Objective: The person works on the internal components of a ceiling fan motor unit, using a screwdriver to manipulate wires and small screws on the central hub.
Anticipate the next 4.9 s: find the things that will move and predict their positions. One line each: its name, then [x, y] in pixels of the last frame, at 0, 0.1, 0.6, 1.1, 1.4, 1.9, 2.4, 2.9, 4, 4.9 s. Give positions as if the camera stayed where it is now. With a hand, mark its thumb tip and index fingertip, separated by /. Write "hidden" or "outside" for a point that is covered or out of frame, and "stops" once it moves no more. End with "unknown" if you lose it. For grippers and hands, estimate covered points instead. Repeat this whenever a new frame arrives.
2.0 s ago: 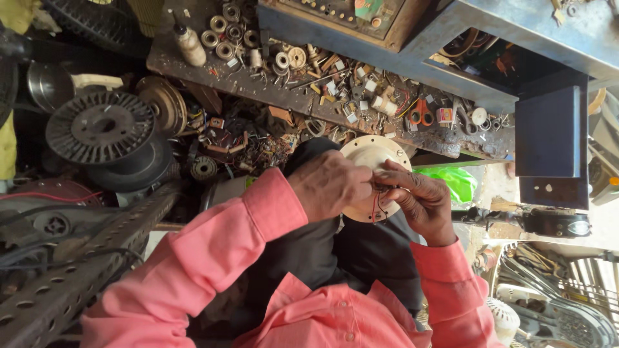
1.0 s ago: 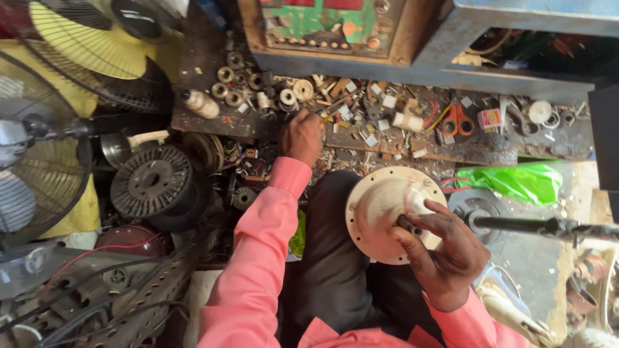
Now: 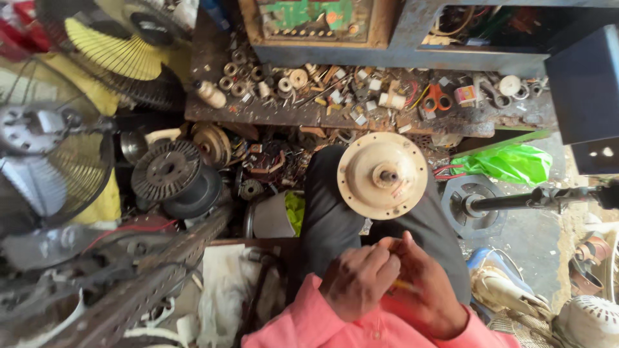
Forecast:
cream ceiling fan motor housing: [383, 175] [383, 175] [383, 175] [399, 171] [406, 176] [402, 168] [400, 172] [395, 178] [384, 177] [383, 174]
yellow-handled screwdriver: [403, 286] [409, 276] [436, 228] [459, 188] [422, 191] [441, 189] [430, 189] [419, 189] [406, 186] [404, 187]
claw hammer: hidden hidden [250, 260] [260, 272] [266, 254] [435, 207] [425, 184] [262, 241] [255, 264] [254, 264]
left hand: [392, 272]/[395, 261] [394, 275]/[403, 244] [263, 267]/[259, 257] [257, 286]/[255, 270] [264, 276]/[261, 256] [378, 223]/[400, 201] [372, 215]/[391, 189] [260, 265]/[256, 247] [265, 277]/[254, 268] [283, 265]/[278, 250]
right hand: [408, 238]/[383, 250] [410, 234]/[384, 251] [420, 223]/[416, 240] [421, 180]/[432, 163] [391, 191]/[402, 171] [397, 184]/[401, 176] [395, 183]/[400, 178] [392, 188]/[392, 174] [395, 189]/[398, 177] [397, 185]/[410, 176]

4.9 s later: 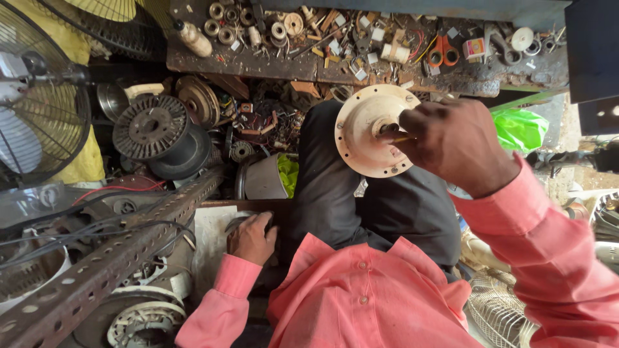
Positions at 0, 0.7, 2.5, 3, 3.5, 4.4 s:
cream ceiling fan motor housing: [380, 130] [384, 119] [384, 119] [384, 119] [384, 119] [400, 142]
yellow-handled screwdriver: [401, 140] hidden [371, 25] stops
left hand: [275, 226]/[270, 211] [343, 184]/[342, 174] unknown
right hand: [394, 140]/[408, 131] [394, 75]/[392, 74] outside outside outside [486, 89]/outside

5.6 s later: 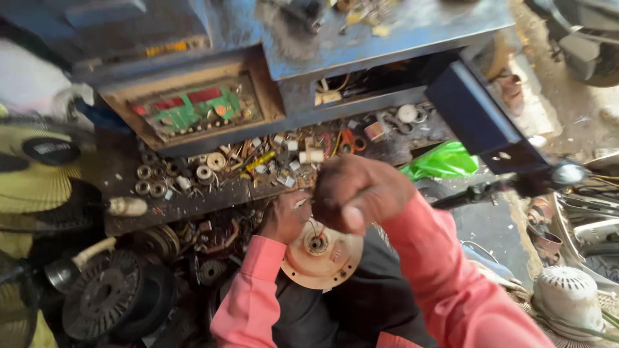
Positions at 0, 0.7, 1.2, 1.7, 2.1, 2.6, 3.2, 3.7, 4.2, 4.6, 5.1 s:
cream ceiling fan motor housing: [320, 248] [318, 245] [328, 267] [340, 275] [322, 241] [316, 234] [317, 235] [318, 230] [315, 237] stops
green-handled screwdriver: hidden [360, 197] [460, 236] [493, 284] [445, 309] [399, 313] [370, 324] [360, 339] [352, 347] [348, 331] [356, 328]
left hand: [316, 199]/[314, 202] [321, 199]/[305, 214] [310, 266]/[302, 246] [342, 262]/[315, 243] [309, 194]/[309, 187] [309, 190]/[315, 190] [311, 190]/[315, 191] [314, 185]/[316, 186] [311, 188]/[313, 197] stops
right hand: [354, 221]/[368, 228] [398, 157]/[375, 184] [491, 205]/[448, 219] [538, 254]/[501, 272] [504, 313]/[445, 311] [433, 325]/[399, 325] outside/[372, 341] outside outside outside outside/[360, 346]

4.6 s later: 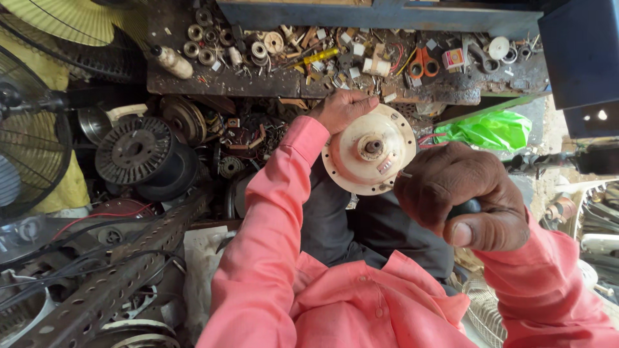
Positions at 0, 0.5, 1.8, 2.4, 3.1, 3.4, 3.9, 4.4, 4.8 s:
cream ceiling fan motor housing: [368, 149] [372, 147] [367, 154] [383, 148] [400, 162] [400, 162] [372, 175] [385, 167] [386, 147]
green-handled screwdriver: [463, 208] [472, 202] [420, 212] [377, 142] [345, 89] [341, 100] [334, 121] [355, 137] [355, 145]
left hand: [376, 101]/[369, 113] [376, 101]/[369, 115] [382, 112]/[367, 118] [338, 99]/[342, 85] [338, 137]/[335, 122] [320, 137]/[321, 134] [325, 147]/[324, 141] [332, 118]/[333, 109] [373, 118]/[370, 120]
right hand: [463, 241]/[446, 234] [472, 241]/[453, 234] [441, 229]/[433, 241] [482, 175]/[456, 178] [319, 92]/[330, 94] [323, 132]/[299, 83] [332, 142]/[310, 88] [336, 158]/[333, 152] [327, 133]/[333, 150]

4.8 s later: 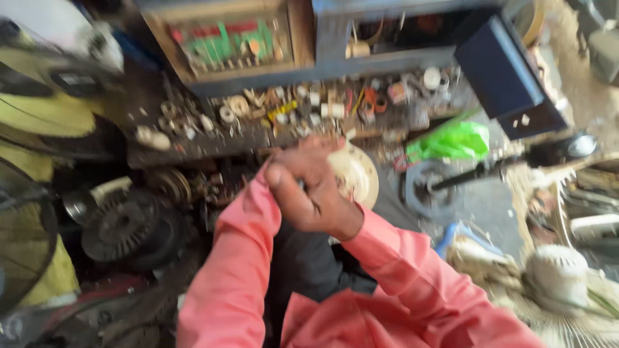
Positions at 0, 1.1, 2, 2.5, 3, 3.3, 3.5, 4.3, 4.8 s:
green-handled screwdriver: [300, 184] [437, 125] [420, 110] [421, 100] stops
white capacitor with bracket and wires: [332, 110] [332, 110] [332, 110] [332, 110] [332, 110] [336, 117] [365, 109] [431, 193] [422, 202]
left hand: [336, 158]/[335, 160] [264, 195]/[262, 191] [281, 169]/[278, 165] [283, 167]/[282, 163] [294, 180]/[291, 173] [293, 179]/[290, 172] [301, 163]/[299, 159] [319, 129]/[321, 126] [310, 136]/[305, 123]
right hand: [278, 178]/[288, 191] [469, 127]/[451, 117] [425, 123]/[439, 120] [434, 112]/[458, 107] [342, 133]/[344, 104] [339, 128]/[334, 107] [363, 126]/[368, 105] [423, 212]/[420, 184] [422, 220]/[416, 194]

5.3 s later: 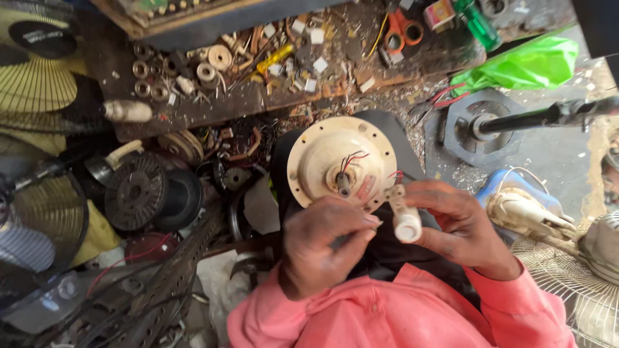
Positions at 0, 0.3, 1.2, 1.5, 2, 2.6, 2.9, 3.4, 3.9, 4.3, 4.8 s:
white capacitor with bracket and wires: [406, 224] [383, 244] [370, 254] [368, 255] [361, 263] [363, 259] [356, 227] [361, 178] [359, 165] [358, 186] hidden
small metal screw: [375, 222] [372, 230] [355, 238] [349, 241] hidden hidden hidden hidden hidden hidden hidden
left hand: [364, 226]/[360, 216] [361, 242]/[370, 231] [344, 253]/[346, 241] [339, 248]/[337, 236] [339, 269]/[342, 248] [344, 249]/[342, 232] [335, 224]/[337, 210] [340, 201]/[334, 194] [336, 194]/[321, 183] [333, 194]/[318, 176] [324, 197]/[322, 176]
right hand: [411, 238]/[404, 204] [390, 254]/[378, 224] [376, 261]/[361, 236] [376, 264]/[362, 238] [373, 269]/[361, 244] [377, 258]/[357, 241] [376, 225]/[350, 210] [359, 188]/[362, 160] [351, 168]/[346, 137] [347, 217]/[342, 163] [330, 206]/[332, 181]

